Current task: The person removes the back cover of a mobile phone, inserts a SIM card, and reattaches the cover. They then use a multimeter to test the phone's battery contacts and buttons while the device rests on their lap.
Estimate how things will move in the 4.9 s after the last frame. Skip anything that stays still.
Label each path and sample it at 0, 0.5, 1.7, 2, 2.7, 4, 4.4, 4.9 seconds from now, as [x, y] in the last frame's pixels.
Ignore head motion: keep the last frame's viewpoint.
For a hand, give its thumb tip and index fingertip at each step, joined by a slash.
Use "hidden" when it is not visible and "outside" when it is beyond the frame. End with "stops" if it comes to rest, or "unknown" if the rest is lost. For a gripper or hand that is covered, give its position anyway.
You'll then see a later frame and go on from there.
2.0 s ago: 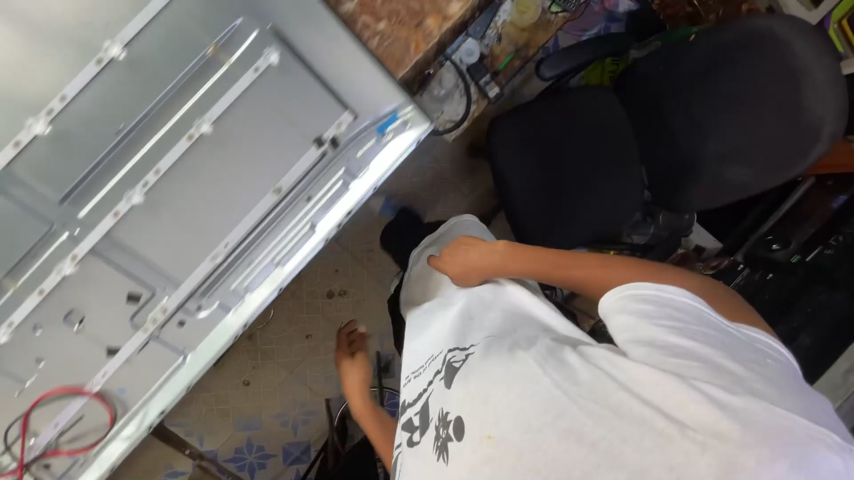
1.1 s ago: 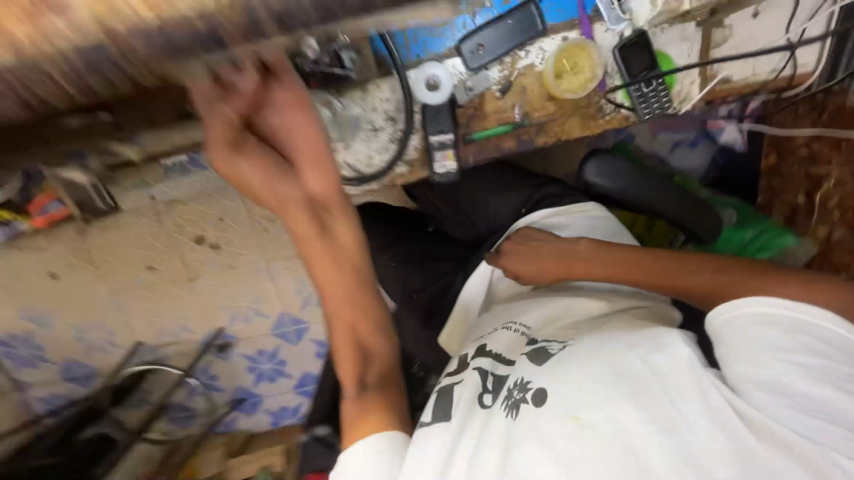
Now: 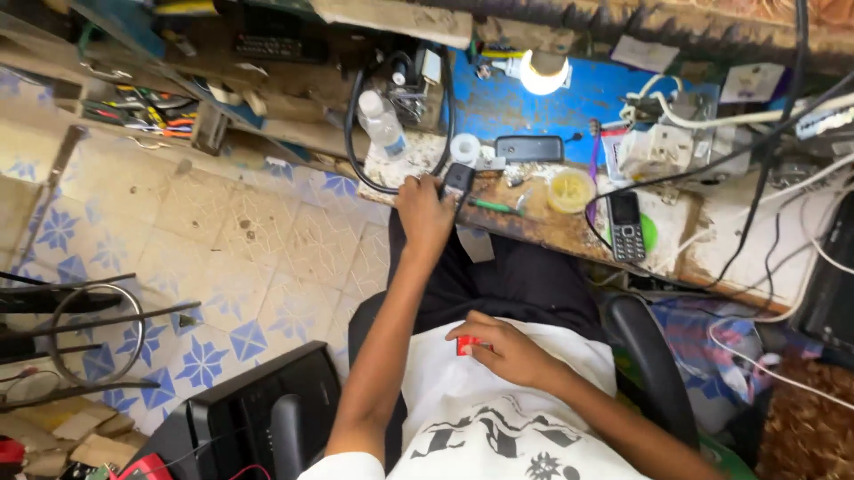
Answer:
black keypad phone without back cover: [456, 184] [457, 175] [447, 256] [457, 261] [484, 253] [508, 275] [501, 276] [472, 272]
red phone battery: [466, 345] [453, 365] [499, 301] [507, 306] [530, 283] [513, 316] [504, 313] [493, 305]
left hand: [453, 200]/[435, 188] [464, 195]/[443, 184] [460, 260]/[467, 250] [449, 270]/[481, 262] [445, 279]/[496, 272] [482, 296]/[527, 284] [480, 293]/[523, 282] [464, 292]/[509, 281]
right hand: [469, 350]/[449, 340] [453, 367]/[442, 365] [497, 299]/[488, 288] [508, 311]/[502, 298] [544, 276]/[518, 277] [517, 310]/[513, 291] [513, 304]/[505, 286] [499, 332]/[493, 306]

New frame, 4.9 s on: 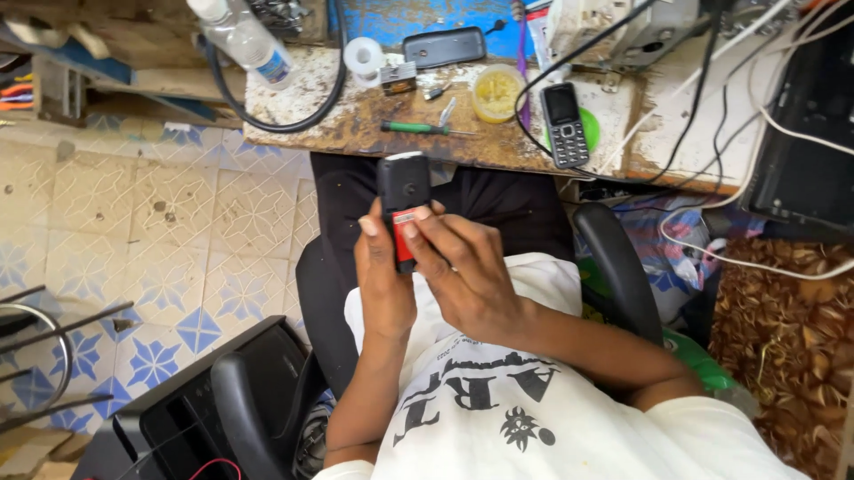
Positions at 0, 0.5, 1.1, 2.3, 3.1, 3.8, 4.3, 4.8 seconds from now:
black keypad phone without back cover: [406, 207] [394, 231] [469, 252] [532, 278] [481, 251] [443, 266] [444, 268] [435, 270]
red phone battery: [407, 233] [400, 248] [470, 268] [531, 297] [482, 265] [450, 273] [452, 274] [448, 280]
thin black charging cable: hidden hidden [644, 198] [573, 310] [660, 363] [509, 331] stops
left hand: [364, 223]/[425, 199] [400, 228]/[412, 221] [477, 252]/[488, 245] [538, 290]/[562, 270] [476, 249]/[502, 232] [452, 262]/[454, 235] [454, 262]/[455, 235] [457, 269]/[446, 237]
right hand: [422, 265]/[407, 233] [498, 269]/[495, 258] [633, 205]/[649, 191] [595, 289]/[549, 295] [698, 404]/[656, 393] [491, 319]/[490, 318] [491, 308]/[494, 305] [492, 307]/[498, 310]

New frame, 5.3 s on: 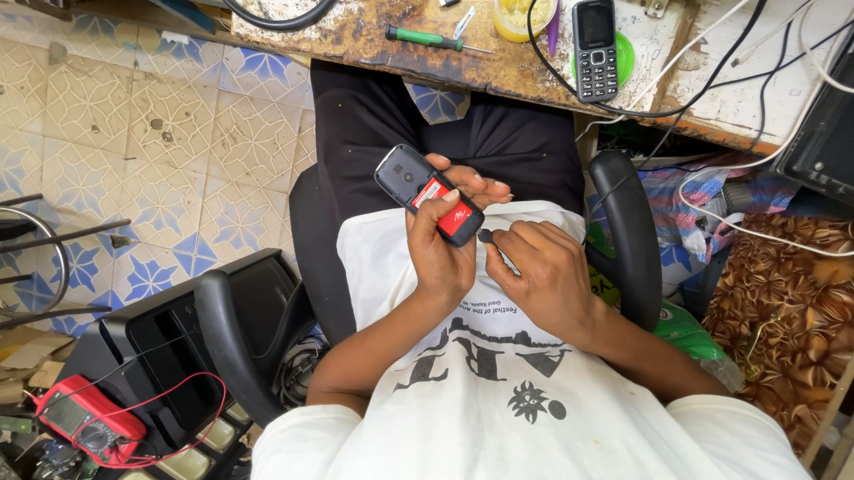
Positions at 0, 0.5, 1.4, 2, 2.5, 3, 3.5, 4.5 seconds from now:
black keypad phone without back cover: [428, 195] [431, 193] [440, 182] [414, 198] [411, 205] [409, 199] [411, 198] [426, 176]
red phone battery: [442, 207] [444, 206] [459, 192] hidden hidden hidden hidden hidden
thin black charging cable: [504, 260] [505, 259] [573, 218] [562, 226] [559, 225] [560, 226] [551, 224] [548, 216]
left hand: [454, 196]/[443, 162] [459, 196]/[448, 161] [401, 165]/[451, 153] [378, 156]/[406, 159] [375, 165]/[397, 175] [362, 162]/[402, 165] [330, 169]/[402, 144] [368, 168]/[432, 105]
right hand: [489, 239]/[496, 246] [488, 241]/[498, 252] [487, 234]/[490, 248] [471, 249]/[479, 260] [469, 252]/[482, 264] [466, 247]/[479, 261] [459, 252]/[471, 268] [460, 238]/[471, 251]

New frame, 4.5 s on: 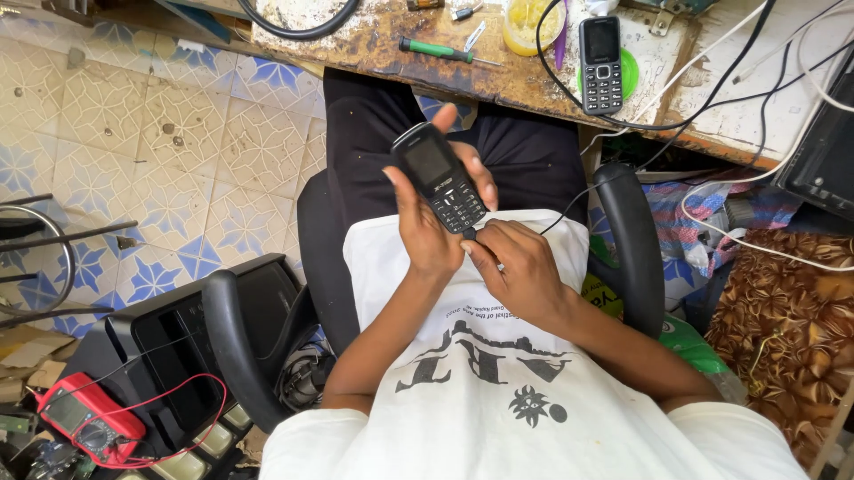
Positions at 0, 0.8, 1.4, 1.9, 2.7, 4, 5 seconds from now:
left hand: [383, 169]/[447, 111] [403, 170]/[465, 123] [402, 171]/[465, 126] [404, 172]/[466, 127] [403, 171]/[466, 127] [403, 171]/[465, 127] [393, 176]/[459, 130]

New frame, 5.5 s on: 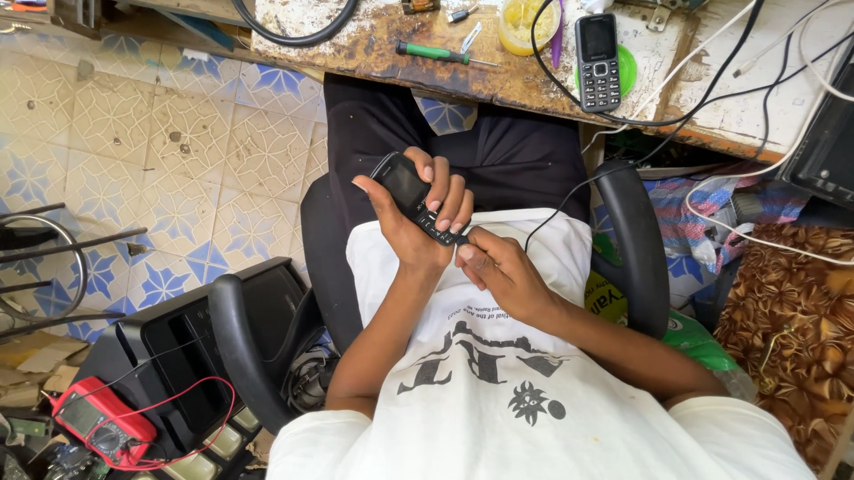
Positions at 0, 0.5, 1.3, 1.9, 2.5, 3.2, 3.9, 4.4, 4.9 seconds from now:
black keypad phone without back cover: [418, 199] [419, 204] [420, 206] [421, 207] [422, 205] [423, 195] [432, 199] [456, 175] [457, 181]
left hand: [353, 180]/[424, 177] [352, 191]/[425, 190] [354, 194]/[426, 193] [354, 198]/[427, 194] [354, 195]/[427, 192] [360, 178]/[437, 183] [368, 179]/[447, 186] [487, 191]/[473, 133] [484, 202]/[482, 161]
right hand: [466, 243]/[461, 269] [471, 247]/[466, 277] [474, 248]/[471, 278] [474, 248]/[472, 279] [474, 245]/[472, 275] [470, 243]/[464, 269] [471, 240]/[455, 260] [488, 225]/[468, 237] [480, 229]/[464, 243]

